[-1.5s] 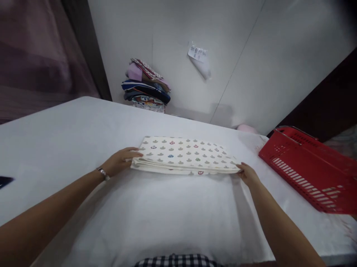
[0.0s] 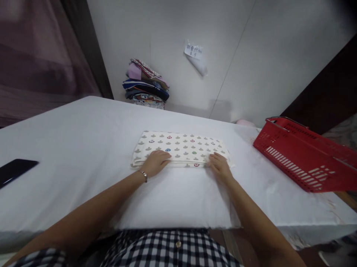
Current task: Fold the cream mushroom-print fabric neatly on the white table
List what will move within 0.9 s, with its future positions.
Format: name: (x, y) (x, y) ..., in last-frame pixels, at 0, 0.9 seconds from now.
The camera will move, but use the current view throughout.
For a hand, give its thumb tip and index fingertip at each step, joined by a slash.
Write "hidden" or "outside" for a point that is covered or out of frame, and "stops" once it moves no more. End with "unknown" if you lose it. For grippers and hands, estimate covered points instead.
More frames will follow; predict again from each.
left hand: (170, 161)/(172, 158) (177, 159)/(180, 161)
right hand: (210, 164)/(208, 159) (194, 159)/(191, 159)

